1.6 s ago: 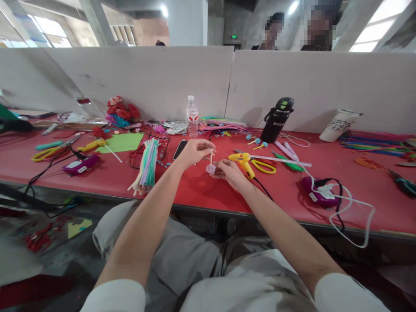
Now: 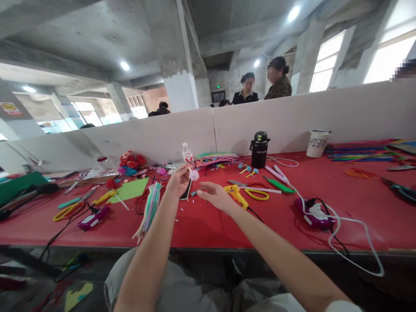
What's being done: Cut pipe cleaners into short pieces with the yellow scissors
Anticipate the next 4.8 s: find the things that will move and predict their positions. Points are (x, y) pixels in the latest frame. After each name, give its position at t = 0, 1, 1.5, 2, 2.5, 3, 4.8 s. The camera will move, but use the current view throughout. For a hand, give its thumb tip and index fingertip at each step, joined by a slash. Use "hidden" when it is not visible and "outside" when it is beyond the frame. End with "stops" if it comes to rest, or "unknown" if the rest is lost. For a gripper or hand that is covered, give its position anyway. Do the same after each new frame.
pink pipe-cleaner lollipop: (194, 175) (219, 146) (235, 142) (256, 135) (255, 124) (271, 130) (365, 177)
left hand: (188, 168)/(188, 164) (211, 157)/(210, 153) (229, 155)/(228, 151) (243, 153)/(243, 147) (239, 153)/(237, 146) (257, 154)/(255, 146) unknown
right hand: (199, 193)/(197, 187) (262, 208)/(266, 221) (265, 203)/(262, 206) (262, 205)/(259, 210) (266, 168)/(261, 170) (259, 150)/(258, 153) (342, 184)/(345, 184)

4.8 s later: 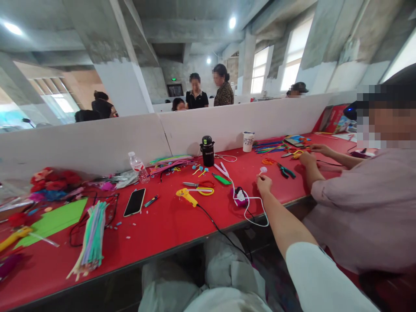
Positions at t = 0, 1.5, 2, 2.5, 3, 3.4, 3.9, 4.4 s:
pink pipe-cleaner lollipop: (263, 170) hidden (310, 148) (310, 148) (310, 148) (310, 148) hidden hidden

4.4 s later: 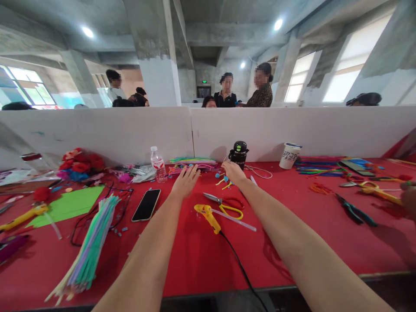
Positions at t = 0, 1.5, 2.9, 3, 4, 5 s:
left hand: (192, 183)/(201, 171) (206, 188)/(207, 186) (196, 182)/(197, 185) (194, 182)/(197, 183) (189, 178)/(204, 182) (176, 176)/(203, 175)
right hand: (222, 167)/(221, 169) (219, 177)/(213, 183) (209, 185)/(209, 183) (209, 185)/(208, 184) (211, 184)/(209, 188) (210, 185)/(209, 182)

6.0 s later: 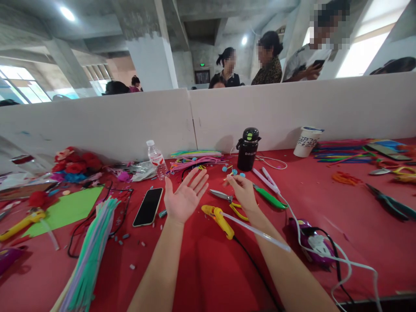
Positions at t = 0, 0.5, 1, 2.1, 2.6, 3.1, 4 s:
pink pipe-cleaner lollipop: hidden hidden hidden (302, 172) (294, 175) (290, 177) (244, 177)
left hand: (169, 178)/(197, 169) (171, 177)/(195, 168) (196, 181)/(211, 178) (213, 188)/(218, 182) (199, 182)/(200, 174) (194, 182)/(197, 175) (190, 181)/(194, 176)
right hand: (229, 177)/(228, 179) (253, 168)/(227, 166) (250, 170)/(218, 168) (226, 181)/(212, 171) (279, 163)/(280, 162) (287, 178)/(293, 178) (249, 164)/(246, 167)

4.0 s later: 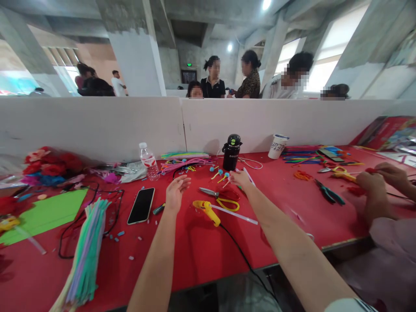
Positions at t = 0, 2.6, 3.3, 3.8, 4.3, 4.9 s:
yellow hot glue gun: (208, 211) (208, 211) (208, 211) (208, 211) (208, 211) (245, 201)
right hand: (231, 165)/(229, 167) (232, 132)/(197, 133) (221, 142)/(191, 149) (189, 179)/(182, 170) (221, 204)/(218, 204) (248, 214)/(249, 213)

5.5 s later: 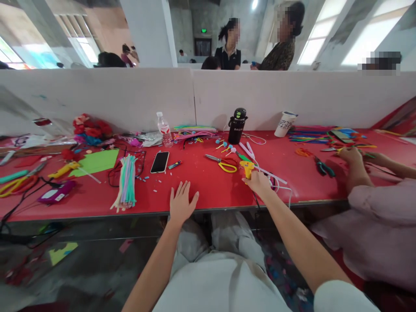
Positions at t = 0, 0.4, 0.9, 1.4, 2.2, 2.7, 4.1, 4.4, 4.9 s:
left hand: (196, 194)/(190, 182) (196, 194)/(190, 182) (196, 194)/(190, 182) (196, 194)/(190, 182) (196, 194)/(189, 182) (197, 195)/(191, 183) (198, 196)/(192, 183) (163, 195)/(161, 188) (134, 199)/(127, 193)
right hand: (244, 179)/(250, 178) (248, 182)/(251, 180) (239, 199)/(236, 196) (235, 200)/(233, 196) (235, 201)/(232, 197) unknown

